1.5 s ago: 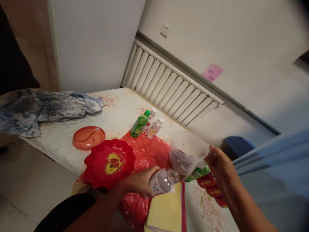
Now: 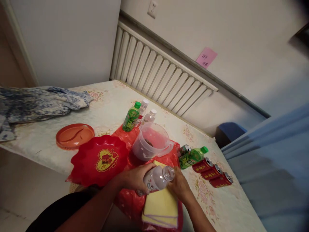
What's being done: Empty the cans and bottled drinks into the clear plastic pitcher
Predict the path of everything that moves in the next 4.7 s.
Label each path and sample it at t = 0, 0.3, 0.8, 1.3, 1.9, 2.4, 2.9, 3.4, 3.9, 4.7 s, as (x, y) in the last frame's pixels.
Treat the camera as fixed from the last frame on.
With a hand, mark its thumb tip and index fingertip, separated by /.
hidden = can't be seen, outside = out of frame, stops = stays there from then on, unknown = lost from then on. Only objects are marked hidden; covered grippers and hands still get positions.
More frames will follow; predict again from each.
clear bottle with peach label: (157, 179) (158, 179) (158, 178) (157, 179) (159, 177) (174, 176) (205, 190) (203, 176) (199, 171) (197, 167)
white bottle cap: hidden hidden (174, 171) (173, 170) (175, 168) (195, 164) (228, 184) (215, 169) (209, 163) (206, 159)
left hand: (148, 196)/(160, 170) (150, 196)/(160, 170) (150, 196)/(162, 168) (151, 195)/(162, 168) (154, 193)/(163, 168) (161, 185)/(167, 167) (153, 176)/(153, 179) (148, 173)/(147, 176) (147, 172)/(146, 175) (148, 172)/(145, 174)
right hand: (167, 180)/(166, 173) (171, 176)/(170, 173) (173, 175)/(170, 167) (170, 175)/(170, 166) (159, 187)/(161, 174) (178, 179)/(179, 170) (209, 192)/(209, 185) (203, 177)/(207, 171) (196, 175)/(200, 172) (193, 175)/(196, 172)

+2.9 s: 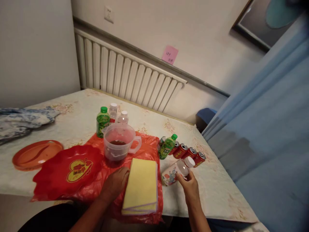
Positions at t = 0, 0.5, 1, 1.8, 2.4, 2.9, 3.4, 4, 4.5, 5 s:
clear bottle with peach label: (176, 172) (199, 165) (195, 160) (193, 158) stops
white bottle cap: (190, 162) (189, 152) (186, 149) (184, 147) stops
left hand: (129, 173)/(130, 177) (126, 172)/(126, 176) (125, 172)/(124, 175) stops
right hand: (177, 173)/(180, 167) (177, 162)/(182, 156) (173, 162)/(178, 158) (171, 163)/(175, 160) (170, 161)/(174, 159) stops

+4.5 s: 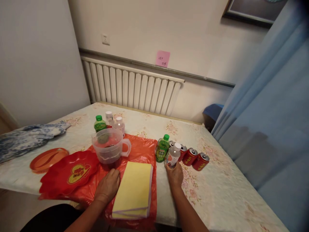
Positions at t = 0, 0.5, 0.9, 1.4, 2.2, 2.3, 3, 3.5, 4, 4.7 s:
clear bottle with peach label: (173, 157) (173, 156) (171, 157) (160, 156) (107, 148) (97, 147) stops
white bottle cap: (178, 146) (177, 146) (177, 146) (177, 148) (164, 147) stops
clear bottle with yellow fruit label: (119, 126) (119, 126) (119, 126) (119, 126) (119, 126) (119, 126) (118, 132) (141, 137) (135, 172) (128, 177)
white bottle cap: (119, 119) (119, 119) (119, 119) (119, 119) (119, 119) (119, 119) (120, 125) (127, 137) (139, 159) hidden
left hand: (118, 175)/(119, 178) (118, 175)/(119, 178) (118, 175)/(119, 179) (118, 176)/(118, 181) (126, 172)/(126, 175) (128, 173)/(128, 175) (129, 176)/(131, 176) (126, 176)/(130, 172) (128, 191)/(131, 161) (116, 193)/(125, 172)

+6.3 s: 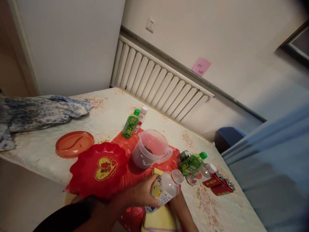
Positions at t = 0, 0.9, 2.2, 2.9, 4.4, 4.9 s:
clear plastic pitcher: (149, 150) (149, 150) (149, 150) (149, 150) hidden (152, 132)
clear bottle with yellow fruit label: (163, 189) (163, 189) (160, 190) (159, 191) (157, 193) (157, 193)
left hand: (158, 208)/(163, 184) (162, 201)/(167, 180) (159, 199)/(163, 181) (160, 199)/(162, 179) (155, 208)/(161, 183) (154, 212)/(160, 185)
right hand: (164, 186)/(165, 193) (173, 187)/(172, 172) (167, 186)/(171, 172) (165, 187)/(171, 172) unknown

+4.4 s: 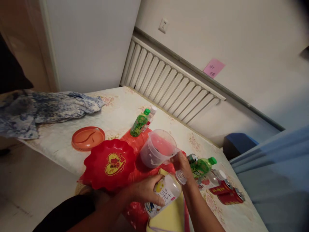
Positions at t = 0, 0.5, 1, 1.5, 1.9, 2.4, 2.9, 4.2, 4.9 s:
clear plastic pitcher: hidden (164, 133) (204, 147) (217, 196) (212, 194) (207, 188) stops
clear bottle with yellow fruit label: (165, 193) (165, 194) (161, 174) (161, 171) stops
left hand: (162, 208)/(169, 184) (161, 211)/(168, 186) (158, 188)/(163, 164) (156, 184)/(161, 163) (156, 184)/(161, 165) (156, 185)/(162, 167) stops

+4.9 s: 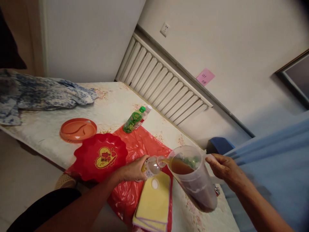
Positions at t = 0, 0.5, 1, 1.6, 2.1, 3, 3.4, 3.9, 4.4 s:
clear plastic pitcher: (193, 178) (193, 178) (193, 178) (185, 178) (175, 153) (158, 152) (153, 152) stops
clear bottle with yellow fruit label: (152, 166) (152, 167) (152, 166) (152, 168) (156, 190) (157, 198) (151, 191) (145, 218) outside
white bottle cap: (155, 184) (155, 184) (155, 184) (155, 184) hidden hidden hidden (164, 187) outside
left hand: (146, 179)/(153, 163) (147, 179)/(153, 163) (147, 179)/(153, 163) (146, 180)/(152, 162) (145, 208)/(158, 182) (145, 215)/(160, 190) (145, 210)/(156, 179) outside/(149, 193) outside/(162, 224)
right hand: (204, 157)/(214, 169) (204, 157)/(214, 168) (204, 157)/(213, 168) (206, 163)/(211, 177) (199, 149)/(201, 158) unknown

